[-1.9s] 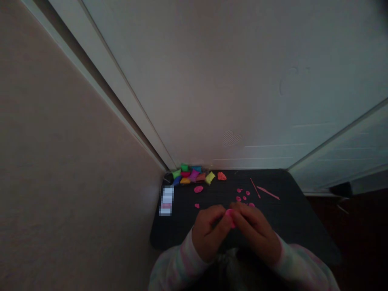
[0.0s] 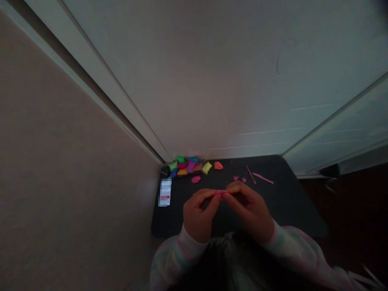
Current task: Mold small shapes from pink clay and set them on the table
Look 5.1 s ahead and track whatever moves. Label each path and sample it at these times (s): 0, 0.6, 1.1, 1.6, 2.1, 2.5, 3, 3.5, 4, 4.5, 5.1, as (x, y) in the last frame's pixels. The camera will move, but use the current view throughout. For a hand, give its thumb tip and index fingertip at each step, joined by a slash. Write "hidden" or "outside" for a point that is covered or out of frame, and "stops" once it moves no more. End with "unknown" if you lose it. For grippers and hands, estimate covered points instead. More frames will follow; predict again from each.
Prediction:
left hand: (219, 195)/(224, 194) (218, 196)/(219, 192) (215, 194)/(213, 193) (214, 195)/(214, 193) (217, 193)/(217, 189) (218, 194)/(219, 190) (214, 192)/(212, 187) (220, 210)/(224, 202) (220, 208)/(226, 205) (216, 205)/(225, 196) (217, 198)/(223, 194)
right hand: (224, 196)/(225, 200) (223, 195)/(220, 194) (218, 193)/(218, 194) (219, 192)/(221, 193) (219, 192)/(221, 191) (221, 194)/(221, 193) (227, 198)/(222, 194) (229, 207)/(222, 203) (229, 209)/(223, 207) (224, 207)/(220, 202) (225, 204)/(220, 206)

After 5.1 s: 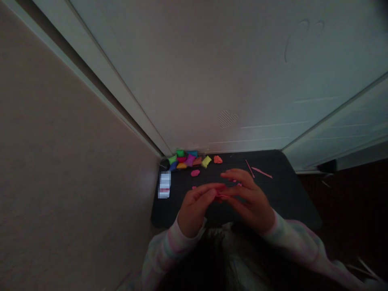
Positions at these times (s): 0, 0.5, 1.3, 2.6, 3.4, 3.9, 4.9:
left hand: (216, 190)/(223, 186) (217, 189)/(227, 187) (215, 192)/(216, 175) (215, 192)/(223, 185) (212, 194)/(220, 186) (214, 198)/(222, 194) (217, 200)/(220, 195)
right hand: (225, 195)/(220, 198) (220, 195)/(219, 197) (225, 190)/(223, 186) (225, 189)/(222, 189) (225, 187)/(226, 182) (228, 188)/(225, 186) (225, 198)/(224, 196)

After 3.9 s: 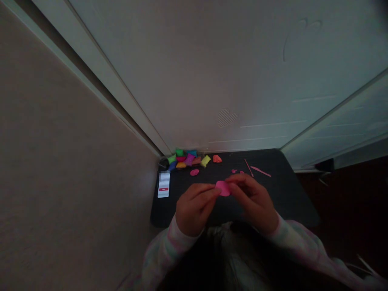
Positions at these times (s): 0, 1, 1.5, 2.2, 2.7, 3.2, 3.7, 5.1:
small piece of pink clay: (222, 188) (222, 191) (221, 192) (222, 192) (220, 189) (222, 194) (235, 228) (227, 196)
left hand: (214, 197)/(222, 192) (217, 199)/(220, 193) (216, 198)/(214, 188) (216, 197)/(219, 192) (215, 193)/(217, 190) (221, 201)/(223, 193) (232, 230)/(241, 224) (220, 200)/(224, 197)
right hand: (229, 187)/(225, 185) (225, 197)/(224, 194) (225, 198)/(226, 190) (222, 197)/(219, 191) (221, 192)/(220, 189) (227, 197)/(224, 197) (243, 225)/(233, 224) (229, 198)/(227, 197)

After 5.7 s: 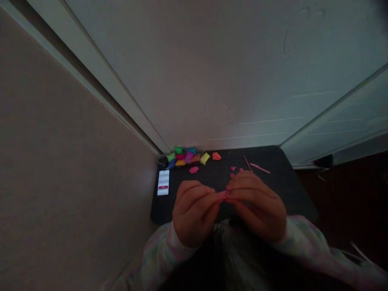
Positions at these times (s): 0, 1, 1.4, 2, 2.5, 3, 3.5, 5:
small piece of pink clay: (224, 195) (226, 196) (226, 195) (227, 196) (228, 197) (228, 198) (229, 200) (220, 177)
left hand: (216, 198)/(222, 197) (218, 198)/(221, 196) (217, 197)/(220, 196) (218, 198)/(221, 197) (219, 201)/(223, 200) (218, 202)/(223, 201) (216, 200)/(221, 198) (216, 183)/(217, 181)
right hand: (230, 199)/(226, 200) (230, 200)/(231, 194) (230, 200)/(235, 196) (231, 199)/(229, 197) (231, 201)/(230, 196) (235, 200)/(233, 200) (237, 198)/(233, 199) (221, 179)/(220, 182)

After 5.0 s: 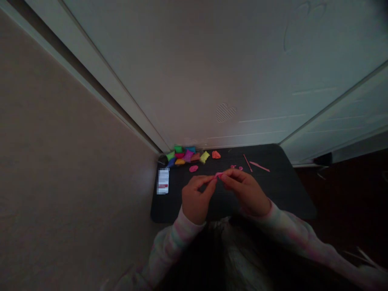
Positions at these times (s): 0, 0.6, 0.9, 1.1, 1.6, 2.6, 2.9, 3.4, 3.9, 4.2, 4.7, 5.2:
small piece of pink clay: (219, 175) (218, 173) (219, 177) (214, 176) (213, 185) (221, 193) (222, 199) (217, 201) (211, 203) (213, 201) (216, 200) (218, 201)
left hand: (215, 181)/(217, 179) (217, 179)/(218, 174) (217, 181)/(217, 176) (213, 178)/(212, 176) (215, 188)/(215, 191) (221, 195)/(222, 198) (221, 200)/(224, 204) (220, 202)/(218, 202) (213, 204)/(213, 205) (216, 201)/(215, 205) (218, 200)/(217, 204) (213, 199)/(219, 199)
right hand: (220, 177)/(219, 180) (217, 177)/(221, 184) (218, 181)/(218, 186) (220, 183)/(217, 185) (223, 189)/(217, 183) (222, 193)/(222, 191) (224, 198)/(222, 198) (222, 201)/(218, 201) (215, 203)/(213, 204) (215, 201)/(212, 201) (218, 199)/(218, 202) (218, 202)/(217, 201)

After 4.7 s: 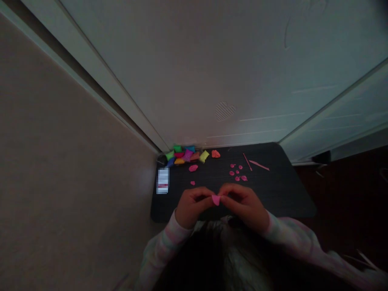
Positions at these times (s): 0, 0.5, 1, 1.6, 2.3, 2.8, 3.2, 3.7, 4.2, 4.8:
small piece of pink clay: (216, 200) (217, 200) (218, 191) (217, 187) stops
left hand: (218, 199)/(217, 204) (213, 199)/(219, 199) (210, 195)/(215, 192) (214, 192)/(220, 187) (213, 192)/(217, 187) stops
right hand: (218, 199)/(218, 202) (218, 202)/(217, 201) (222, 196)/(220, 193) (220, 193)/(219, 191) (218, 193)/(216, 192) (217, 194)/(214, 191) (216, 192)/(215, 192) (219, 192)/(214, 191) (220, 191)/(216, 191) (217, 189)/(216, 187)

